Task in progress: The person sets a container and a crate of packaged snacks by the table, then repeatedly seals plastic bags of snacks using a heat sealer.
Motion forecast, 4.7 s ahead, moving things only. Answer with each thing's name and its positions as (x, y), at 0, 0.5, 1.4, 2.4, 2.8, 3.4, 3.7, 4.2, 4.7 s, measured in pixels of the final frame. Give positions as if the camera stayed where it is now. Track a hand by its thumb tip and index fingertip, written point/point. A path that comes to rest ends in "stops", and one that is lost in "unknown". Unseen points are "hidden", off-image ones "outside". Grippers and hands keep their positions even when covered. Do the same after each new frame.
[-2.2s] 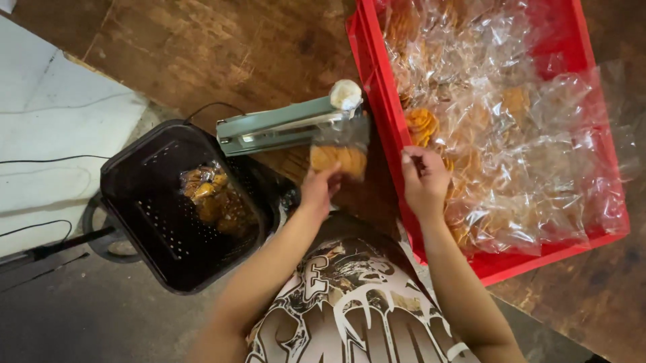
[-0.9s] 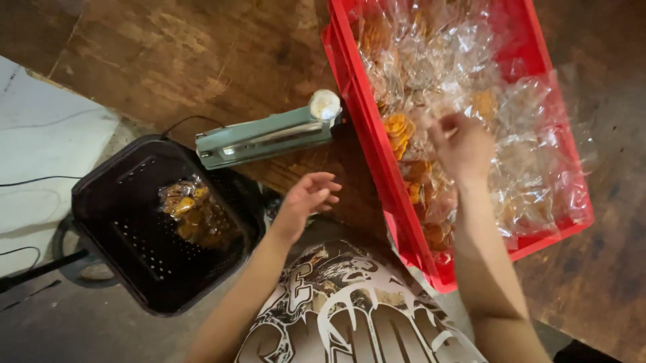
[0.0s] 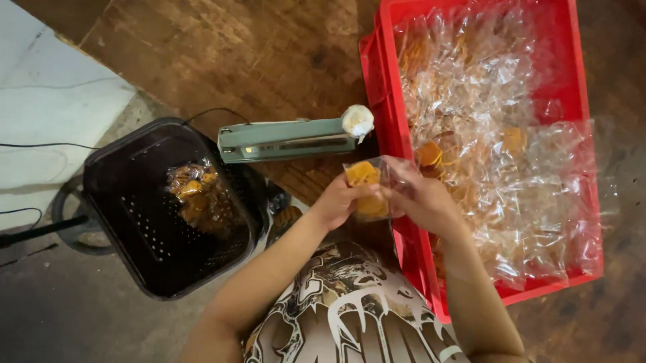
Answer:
clear bag of orange snacks: (370, 188) (326, 160) (298, 148) (295, 142) (323, 196) (198, 184) hidden hidden hidden
clear bag of orange snacks: (432, 154) (432, 154) (432, 154) (432, 154) (432, 154) (435, 147) (444, 156) (342, 166) (299, 145)
left hand: (373, 187)/(377, 176) (324, 161)/(320, 156) (299, 155)/(296, 157) (306, 142)/(294, 138) (310, 205)/(308, 194) (295, 192)/(298, 186) (372, 187)/(382, 173) (336, 167)/(334, 161) (295, 149)/(292, 146)
right hand: (389, 193)/(386, 168) (429, 110)/(433, 86) (332, 98)/(336, 83) (360, 99)/(368, 78) (502, 178)/(513, 166) (460, 151)/(467, 151) (470, 167)/(469, 172) (428, 158)/(429, 161) (327, 96)/(328, 83)

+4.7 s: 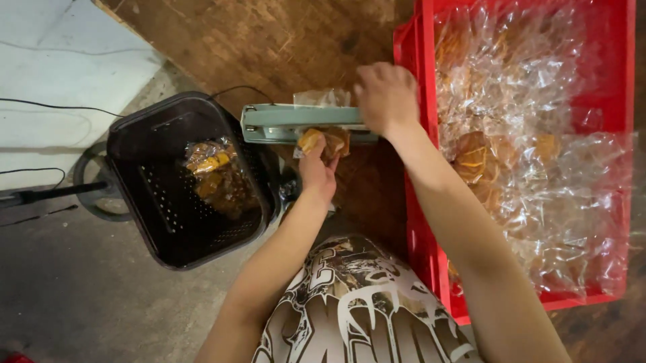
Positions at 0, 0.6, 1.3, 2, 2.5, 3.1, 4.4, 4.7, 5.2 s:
clear bag of orange snacks: (323, 135) (325, 133) (329, 129) (310, 171) (220, 172) hidden hidden hidden hidden
clear bag of orange snacks: (472, 153) (472, 153) (472, 153) (472, 153) (472, 153) (481, 145) (351, 145) (325, 133) (324, 134)
left hand: (319, 139)/(316, 135) (322, 136)/(319, 135) (337, 137)/(325, 133) (307, 188)/(304, 176) (274, 178)/(280, 176) (384, 204)/(392, 191) (353, 148)/(341, 137) (325, 135)/(313, 132) (325, 135)/(320, 138)
right hand: (362, 86)/(365, 72) (358, 80)/(365, 65) (361, 80)/(369, 70) (551, 186)/(554, 181) (518, 155)/(527, 155) (510, 148)/(518, 153) (474, 131)/(485, 105) (397, 92)/(396, 74) (363, 79)/(365, 63)

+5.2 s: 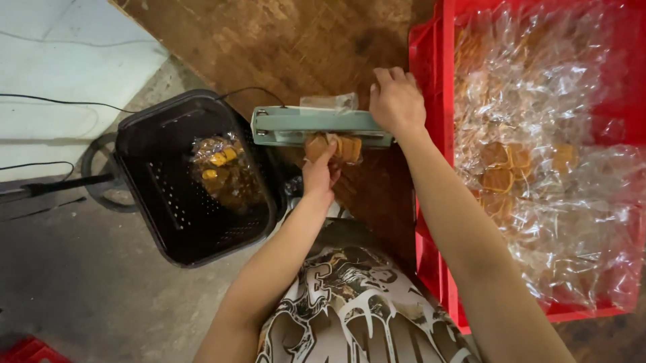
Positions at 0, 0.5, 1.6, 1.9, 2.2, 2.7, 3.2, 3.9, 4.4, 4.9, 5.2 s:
clear bag of orange snacks: (332, 141) (333, 142) (274, 192) hidden hidden hidden hidden hidden hidden hidden hidden
clear bag of orange snacks: (506, 157) (506, 157) (506, 157) (506, 157) (513, 162) (457, 189) (409, 186) (325, 136) stops
left hand: (333, 142)/(328, 144) (333, 144)/(330, 147) (271, 204)/(268, 194) (238, 186)/(243, 188) (346, 194)/(344, 185) (446, 200)/(446, 169) (403, 184)/(401, 174) (323, 140)/(314, 137) (330, 150)/(322, 143) (333, 148)/(327, 144) (334, 140)/(319, 136)
right hand: (375, 87)/(377, 71) (374, 88)/(376, 73) (565, 201)/(576, 190) (544, 169)/(561, 163) (544, 153)/(550, 156) (514, 193)/(512, 187) (462, 169)/(462, 148) (364, 75)/(366, 62) (367, 77)/(373, 62) (367, 81)/(372, 65) (374, 79)/(381, 63)

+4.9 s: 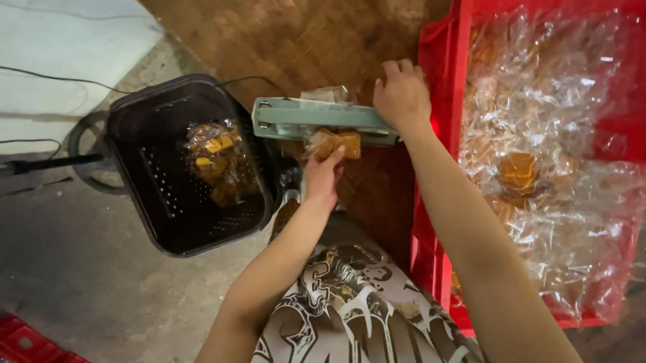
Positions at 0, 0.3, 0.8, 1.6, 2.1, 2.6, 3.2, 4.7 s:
green heat sealer with white knob: (326, 118) (327, 121) (335, 130) (335, 130) (335, 130) (335, 130) (326, 121) (326, 120)
clear bag of orange snacks: (333, 136) (332, 134) (365, 178) hidden hidden hidden hidden hidden
clear bag of orange snacks: (519, 170) (519, 170) (529, 162) (495, 206) (422, 199) (348, 136) (330, 136) (370, 165)
clear bag of orange-brown snacks: hidden hidden hidden (566, 181) (566, 181) (566, 181) (566, 181) (550, 164)
left hand: (340, 148)/(334, 143) (342, 140)/(326, 134) (362, 187)/(361, 172) (396, 205)/(405, 188) (419, 208)/(419, 181) (353, 144)/(341, 136) (338, 141)/(328, 139) (371, 177)/(363, 167)
right hand: (379, 81)/(385, 64) (388, 80)/(395, 63) (558, 174)/(571, 174) (535, 214)/(544, 221) (460, 215)/(460, 185) (474, 127)/(486, 99) (375, 76)/(384, 62) (561, 154)/(585, 155)

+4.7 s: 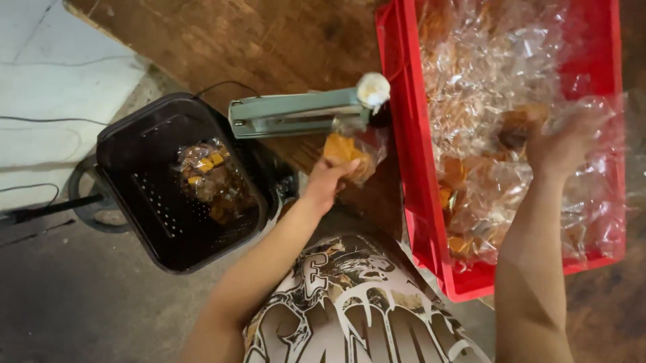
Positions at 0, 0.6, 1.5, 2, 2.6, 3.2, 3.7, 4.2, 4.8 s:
clear bag of orange-brown snacks: (525, 126) (531, 129) (350, 134) (315, 126) (314, 124) (321, 125) (337, 166) (214, 192) hidden
clear bag of orange snacks: hidden hidden hidden (537, 129) (537, 129) (537, 129) (537, 129) (541, 129) (559, 130)
left hand: (353, 161)/(346, 153) (274, 184)/(278, 178) (355, 137)/(342, 123) (316, 129)/(305, 124) (318, 129)/(307, 126) (326, 122)/(316, 116) (336, 172)/(327, 156) (213, 199)/(215, 198) (402, 183)/(402, 145)
right hand: (536, 116)/(559, 114) (554, 145)/(553, 150) (473, 105)/(484, 73) (348, 66)/(348, 59) (348, 69)/(351, 49) (369, 69)/(371, 54) (538, 139)/(558, 133) (564, 138)/(598, 132) (579, 147)/(580, 144)

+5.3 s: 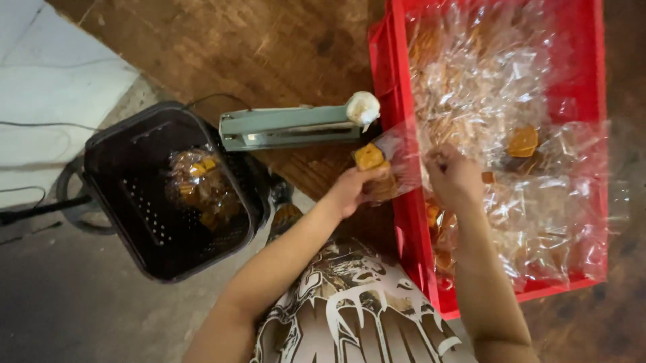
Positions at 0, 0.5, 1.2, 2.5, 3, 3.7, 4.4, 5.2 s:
clear bag of orange snacks: (386, 166) (305, 134) (304, 133) (299, 169) hidden hidden hidden hidden
clear bag of orange and brown snacks: (526, 146) (526, 146) (526, 146) (526, 146) (457, 153) (329, 152) (303, 142) (305, 137)
left hand: (380, 171)/(384, 167) (309, 143)/(305, 140) (307, 143)/(307, 145) (297, 184)/(284, 169) (299, 183)/(307, 173) (327, 156)/(325, 148) (296, 147)/(292, 142) (307, 140)/(294, 138)
right hand: (426, 158)/(436, 150) (372, 91)/(368, 74) (334, 82)/(337, 58) (582, 174)/(585, 172) (524, 158)/(527, 159) (442, 96)/(448, 96) (340, 85)/(338, 70) (341, 88)/(345, 70)

